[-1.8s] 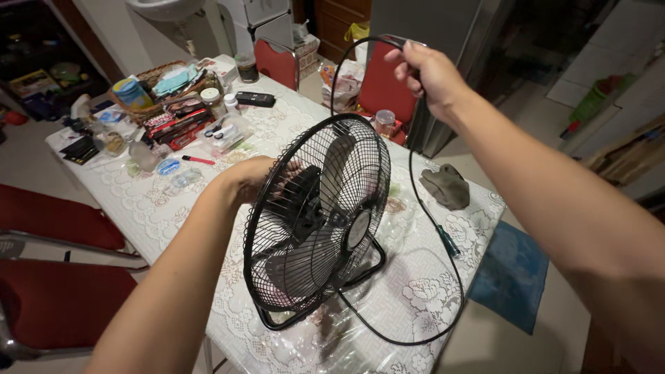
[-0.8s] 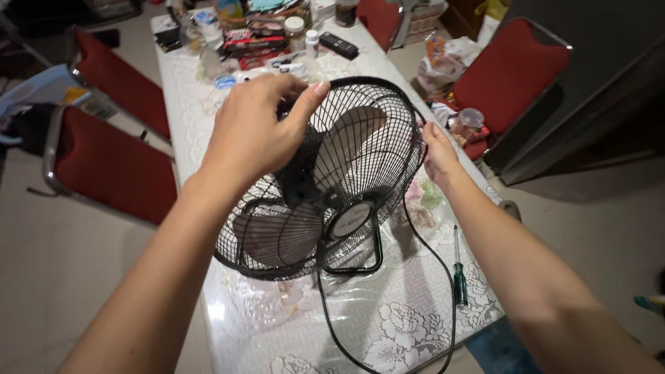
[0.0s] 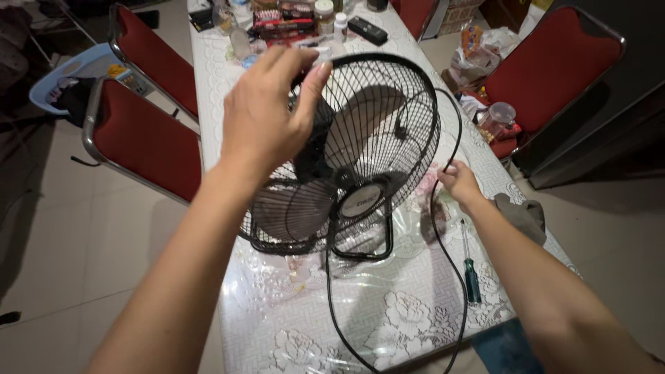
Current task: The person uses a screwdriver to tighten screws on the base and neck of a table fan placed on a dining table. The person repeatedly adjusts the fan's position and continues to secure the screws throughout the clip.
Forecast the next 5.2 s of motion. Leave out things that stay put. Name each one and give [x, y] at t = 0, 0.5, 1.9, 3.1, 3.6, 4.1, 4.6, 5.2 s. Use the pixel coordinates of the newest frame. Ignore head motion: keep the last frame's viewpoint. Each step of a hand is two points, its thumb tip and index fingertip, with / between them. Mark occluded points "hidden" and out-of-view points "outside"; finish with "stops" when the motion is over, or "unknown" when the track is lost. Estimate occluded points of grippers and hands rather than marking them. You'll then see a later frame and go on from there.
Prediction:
black table fan: [341, 166] [292, 192] [323, 187] [340, 165] [349, 161] [330, 164] [332, 166] [319, 162]
green-handled screwdriver: [469, 266] [469, 266] [467, 288] [399, 228] [403, 232] [456, 205] [410, 176] [317, 166]
left hand: [324, 68]/[313, 60] [283, 97]/[265, 78] [313, 147]/[248, 80] [269, 230]/[267, 227] [269, 223]/[270, 216] [213, 98]/[215, 92] [311, 55]/[318, 49] [268, 87]/[281, 66]
right hand: [437, 172]/[443, 162] [438, 204]/[439, 198] [457, 262]/[471, 261] [387, 226]/[400, 222] [390, 229]/[398, 231] [452, 200]/[456, 187] [413, 184]/[410, 164] [332, 188]/[337, 162]

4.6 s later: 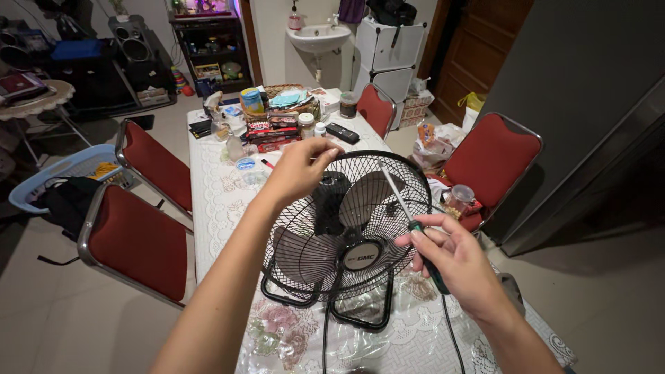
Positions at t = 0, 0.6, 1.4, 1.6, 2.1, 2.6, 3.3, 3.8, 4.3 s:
black table fan: [345, 231] [335, 228] [338, 227] [336, 228] [332, 226] [329, 226] [325, 226] [331, 226] [327, 222]
green-handled screwdriver: [415, 226] [358, 221] [354, 214] [359, 213] [351, 205] [344, 198] [337, 195] [350, 212] [338, 192]
left hand: [335, 153]/[338, 148] [305, 174]/[313, 160] [310, 164]/[316, 156] [311, 159]/[313, 156] stops
right hand: [416, 234]/[411, 221] [362, 239]/[361, 221] [361, 231]/[364, 217] [376, 203]/[362, 214] [363, 205]/[346, 220] [350, 224]/[362, 216] [345, 224]/[353, 215] [360, 211]/[359, 224] [354, 237]/[346, 195]

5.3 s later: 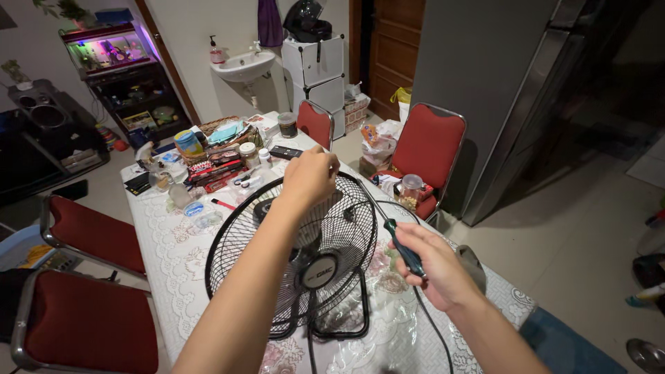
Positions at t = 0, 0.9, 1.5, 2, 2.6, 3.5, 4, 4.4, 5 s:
green-handled screwdriver: [392, 228] [386, 221] [389, 221] [388, 220] [394, 207] [395, 204] [385, 204] [398, 205] [387, 201]
left hand: [334, 173]/[335, 169] [339, 185]/[343, 179] stops
right hand: [401, 233]/[391, 235] [396, 226]/[388, 225] [397, 226]/[390, 228] [397, 225]/[389, 225] [402, 205]/[392, 218] [404, 201]/[389, 212] [393, 218]/[400, 208] [412, 200]/[399, 211] [411, 226]/[394, 198]

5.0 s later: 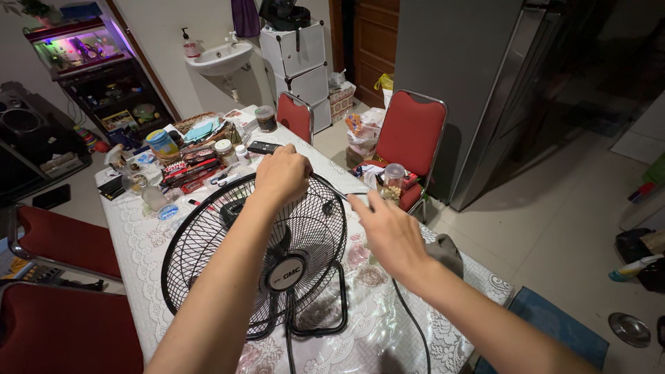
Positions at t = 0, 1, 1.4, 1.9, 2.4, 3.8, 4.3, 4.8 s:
black table fan: [260, 255] [251, 252] [247, 253] [247, 254] [245, 253] [247, 255] [247, 251] [250, 257]
green-handled screwdriver: [347, 198] [395, 267] [384, 266] [377, 265] [382, 261] [382, 257] [388, 256] [382, 259]
left hand: [300, 178]/[307, 175] [347, 201]/[347, 200] [348, 219]/[348, 214] [345, 225]/[346, 220] [346, 224]/[346, 220] [346, 220]/[349, 220] [355, 219]/[350, 220] [352, 225]/[351, 225]
right hand: [373, 223]/[355, 195] [391, 270]/[390, 281] [389, 272]/[382, 277] [382, 272]/[376, 276] [392, 260]/[377, 267] [385, 265]/[389, 260] [400, 253]/[378, 257] [394, 261]/[383, 259]

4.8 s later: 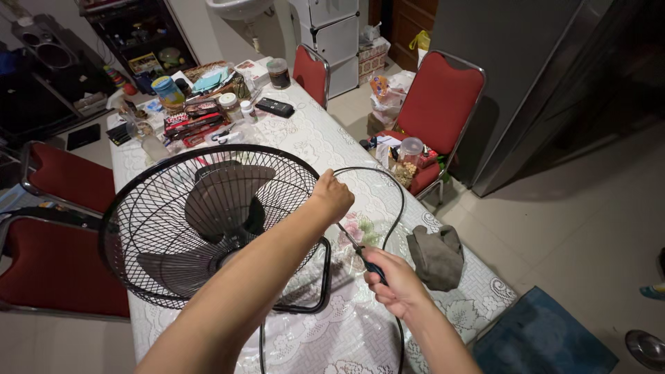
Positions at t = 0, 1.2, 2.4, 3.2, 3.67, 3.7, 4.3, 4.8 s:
green-handled screwdriver: [359, 250] [363, 250] [360, 240] [365, 241] [364, 237] [366, 239] [371, 242] [362, 228]
left hand: [336, 205]/[336, 204] [332, 206]/[337, 201] [323, 197]/[325, 191] [325, 191]/[326, 189] [323, 197]/[325, 194] [322, 197]/[324, 195] [327, 209]/[318, 195] [327, 205]/[318, 198]
right hand: [371, 256]/[362, 250] [359, 255]/[356, 253] [362, 251]/[364, 239] [379, 244]/[362, 250] [374, 253]/[371, 231] [368, 253]/[371, 232] [380, 239]/[359, 247] [362, 234]/[360, 226]

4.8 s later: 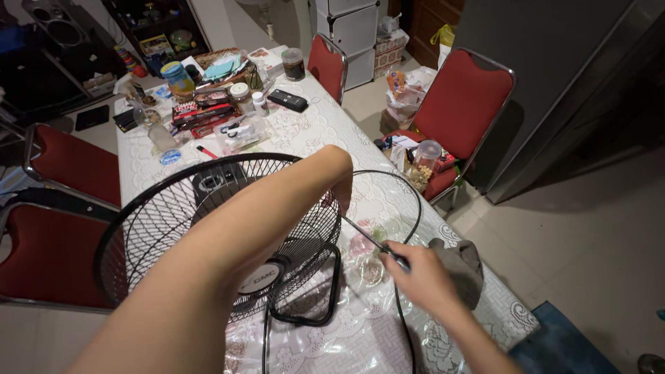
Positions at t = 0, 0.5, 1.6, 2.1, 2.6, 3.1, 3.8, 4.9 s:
black table fan: [229, 239] [227, 237] [232, 233] [226, 229] [229, 223] [232, 227] [235, 226] [238, 222]
green-handled screwdriver: [382, 247] [385, 255] [385, 261] [386, 268] [379, 262] [368, 270] [362, 268] [369, 265]
left hand: [342, 216]/[331, 205] [346, 217]/[334, 203] [348, 237]/[349, 228] [347, 233]/[348, 224] [350, 232]/[348, 224] stops
right hand: [382, 255]/[380, 245] [393, 270]/[393, 268] [401, 261]/[380, 264] [398, 271]/[384, 260] [376, 269]/[370, 255] [371, 286]/[373, 257] [363, 279]/[365, 258] [370, 278]/[370, 252]

